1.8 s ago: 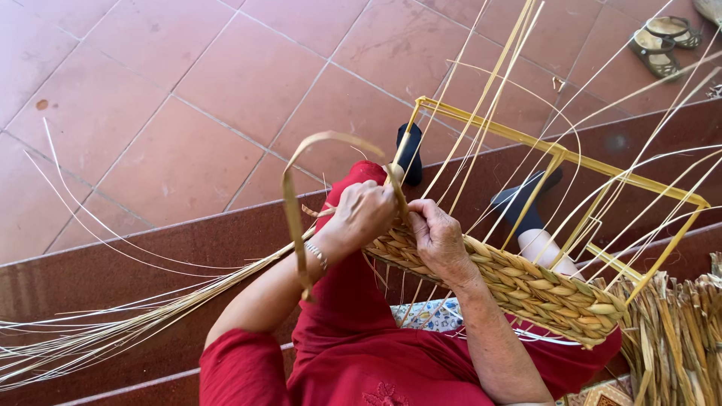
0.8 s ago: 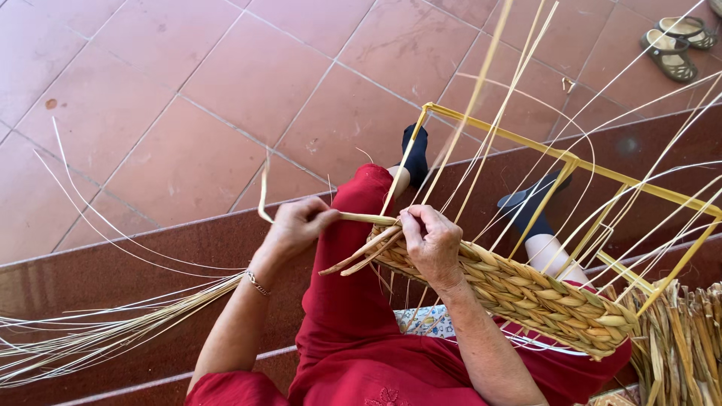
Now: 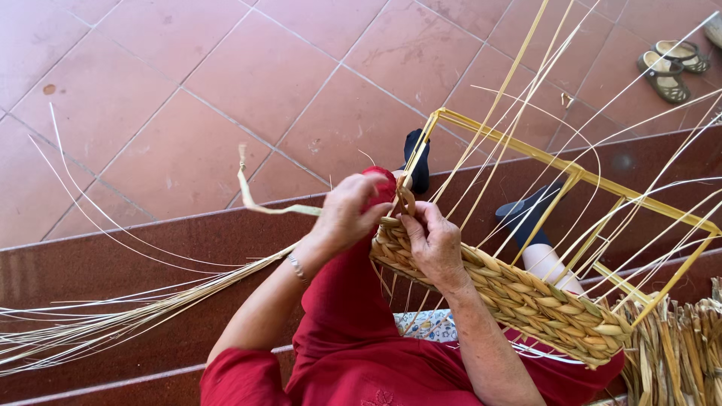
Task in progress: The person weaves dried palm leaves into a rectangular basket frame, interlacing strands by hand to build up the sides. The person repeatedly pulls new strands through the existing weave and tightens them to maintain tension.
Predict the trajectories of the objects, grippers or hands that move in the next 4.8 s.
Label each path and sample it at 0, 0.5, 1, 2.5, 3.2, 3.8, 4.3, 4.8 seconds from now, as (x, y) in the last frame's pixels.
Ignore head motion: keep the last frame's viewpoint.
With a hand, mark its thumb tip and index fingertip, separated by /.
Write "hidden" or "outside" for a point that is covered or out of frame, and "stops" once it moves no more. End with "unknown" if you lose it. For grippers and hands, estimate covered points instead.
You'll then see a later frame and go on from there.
yellow rectangular basket frame with woven side: (536, 239) (537, 243) (540, 242) (532, 242) (527, 237) (537, 248) (510, 232) (469, 194)
pale dried palm leaf strand: (296, 210) (295, 233) (285, 234) (351, 287) (387, 117) (393, 164) (425, 241) (427, 212)
left hand: (387, 206)/(383, 182) (374, 207)/(366, 199) (395, 197)/(399, 170) (383, 232)/(383, 225) (381, 203)/(380, 192) (400, 211)/(400, 189) (393, 203)/(394, 202) (386, 173)/(385, 171)
right hand: (402, 215)/(406, 208) (407, 208)/(421, 192) (386, 220)/(396, 217) (402, 212)/(401, 204) (403, 223)/(406, 188) (409, 202)/(415, 192) (474, 282)/(459, 249) outside/(709, 404)

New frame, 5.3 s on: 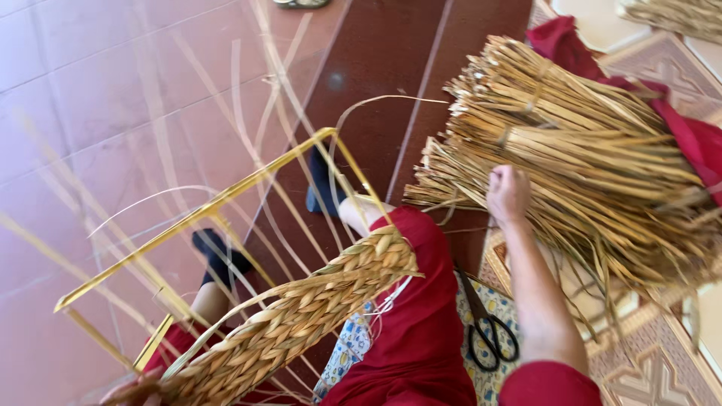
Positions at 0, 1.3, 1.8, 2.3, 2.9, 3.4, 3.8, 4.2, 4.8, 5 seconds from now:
yellow rectangular basket frame with woven side: (248, 282) (208, 353) (189, 367) (208, 336) (243, 310) (220, 324) (238, 309) (228, 315) (242, 295) (250, 307)
golden dried palm leaf strand: hidden outside outside outside (193, 377) (223, 320) (228, 299) (240, 327) (224, 363) (222, 379)
left hand: (138, 382)/(136, 371) outside outside outside outside/(178, 389) (156, 395)/(161, 383) (188, 389)/(174, 397) outside (172, 372)/(168, 368) (174, 369)/(173, 372)
right hand: (492, 170)/(493, 171) outside/(171, 400) outside outside (193, 382)/(191, 365) (154, 403)/(145, 394) (191, 363)/(209, 353) (189, 383)/(201, 363) (216, 397)/(222, 362) (235, 384)/(230, 376)

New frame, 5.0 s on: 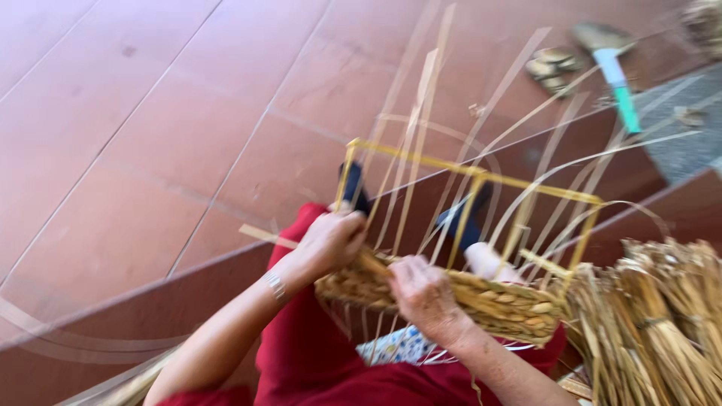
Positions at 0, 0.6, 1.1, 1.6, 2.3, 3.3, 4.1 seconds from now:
yellow rectangular basket frame with woven side: (453, 246) (446, 253) (449, 252) (466, 235) (465, 232) (462, 241) (468, 236)
golden dried palm leaf strand: (384, 266) (399, 249) (461, 256) (414, 244) (475, 253) (442, 253) (426, 255)
left hand: (362, 228)/(358, 229) (365, 250)/(362, 244) (358, 253)/(357, 245) (368, 225)/(373, 209) (371, 253)/(387, 235) (385, 241)/(384, 237) (387, 229)/(386, 195)
right hand: (388, 278)/(393, 270) (414, 256)/(421, 256) (382, 251)/(406, 239) (390, 274)/(412, 251) (418, 245)/(417, 239) (441, 256)/(443, 262) (415, 257)/(430, 257)

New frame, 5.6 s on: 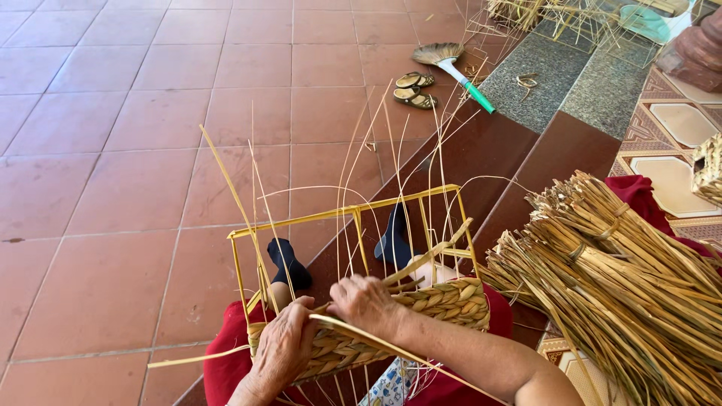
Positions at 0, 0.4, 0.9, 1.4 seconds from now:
golden dried palm leaf strand: (389, 280) (341, 321) (341, 322) (388, 277)
left hand: (312, 318)/(307, 313) (312, 305)/(298, 274) (332, 304)/(330, 301) (344, 323)/(327, 314)
right hand: (328, 318)/(347, 307) (340, 348)/(348, 316) (354, 319)/(347, 308) (353, 300)/(364, 297)

